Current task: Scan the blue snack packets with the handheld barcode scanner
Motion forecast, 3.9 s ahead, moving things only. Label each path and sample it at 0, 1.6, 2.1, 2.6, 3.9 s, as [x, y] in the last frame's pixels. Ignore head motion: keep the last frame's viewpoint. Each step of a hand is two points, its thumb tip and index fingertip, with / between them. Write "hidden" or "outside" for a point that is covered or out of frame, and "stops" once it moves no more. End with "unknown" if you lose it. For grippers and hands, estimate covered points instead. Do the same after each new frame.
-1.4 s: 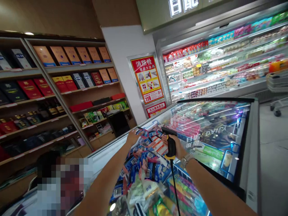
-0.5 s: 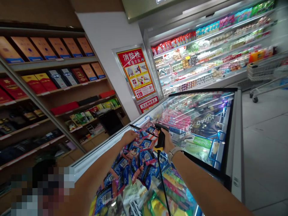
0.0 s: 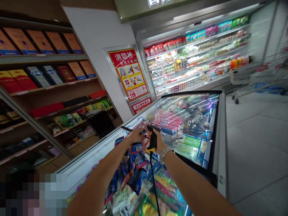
black and yellow barcode scanner: [153, 139] outside outside outside hidden
left hand: [145, 135]/[147, 131] outside outside outside unknown
right hand: [152, 129]/[149, 132] outside outside outside unknown

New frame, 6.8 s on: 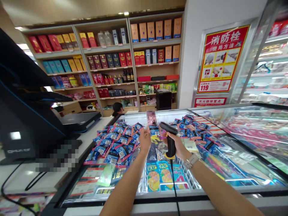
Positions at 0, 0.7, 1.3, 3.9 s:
black and yellow barcode scanner: [171, 140] [112, 153] [128, 149] [170, 137]
blue snack packet: [153, 130] [102, 154] hidden hidden
left hand: [149, 129]/[147, 133] [95, 152]/[96, 153] [105, 149]/[103, 144] unknown
right hand: [166, 131]/[165, 133] [111, 144]/[107, 146] [128, 138]/[126, 139] [167, 128]/[166, 132]

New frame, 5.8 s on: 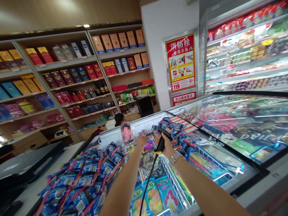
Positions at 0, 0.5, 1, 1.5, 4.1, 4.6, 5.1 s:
black and yellow barcode scanner: [162, 141] [149, 159] [149, 159] [127, 161] [152, 150] [151, 161] [151, 162]
blue snack packet: [147, 134] [131, 148] [131, 148] [104, 155] hidden hidden hidden
left hand: [149, 136]/[147, 139] [129, 147]/[128, 152] [129, 148]/[127, 155] [101, 155]/[94, 147] [134, 149]/[132, 149] [131, 150]/[131, 149] unknown
right hand: [160, 133]/[158, 135] [142, 154]/[144, 158] [141, 159]/[145, 162] [124, 152]/[121, 155] [147, 142]/[150, 147] [142, 160]/[148, 163] [142, 160]/[148, 164]

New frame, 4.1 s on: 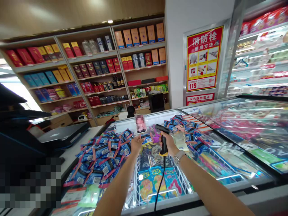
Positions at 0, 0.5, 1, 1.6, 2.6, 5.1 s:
black and yellow barcode scanner: [164, 139] [163, 148] [163, 148] [162, 145] [140, 140] [158, 144]
right hand: [161, 132]/[162, 137] [155, 145]/[159, 149] [155, 145]/[160, 150] [156, 139]/[158, 143] [141, 131]/[137, 134] [153, 136]/[154, 140]

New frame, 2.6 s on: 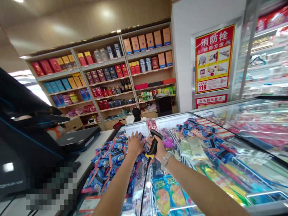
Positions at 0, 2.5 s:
black and yellow barcode scanner: [154, 144] [176, 149]
left hand: [143, 141]/[143, 134] [152, 136]/[150, 132]
right hand: [155, 134]/[150, 138] [170, 140]/[170, 144]

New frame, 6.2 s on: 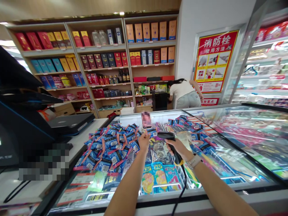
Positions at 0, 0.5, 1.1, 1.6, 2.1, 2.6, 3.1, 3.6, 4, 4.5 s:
black and yellow barcode scanner: [171, 145] [158, 138] [134, 145] [153, 139] [209, 142] [207, 141] [181, 135] [168, 145] [169, 145] [144, 139]
blue snack packet: hidden hidden hidden hidden hidden [193, 132] [163, 129] [150, 132] [150, 133] hidden
right hand: [164, 140]/[168, 145] [158, 130]/[156, 133] [133, 137]/[131, 137] [153, 131]/[148, 132] [211, 134]/[206, 136] [209, 133]/[203, 134] [177, 128]/[177, 131] [162, 139]/[163, 143] [162, 139]/[164, 143] [144, 131]/[142, 134]

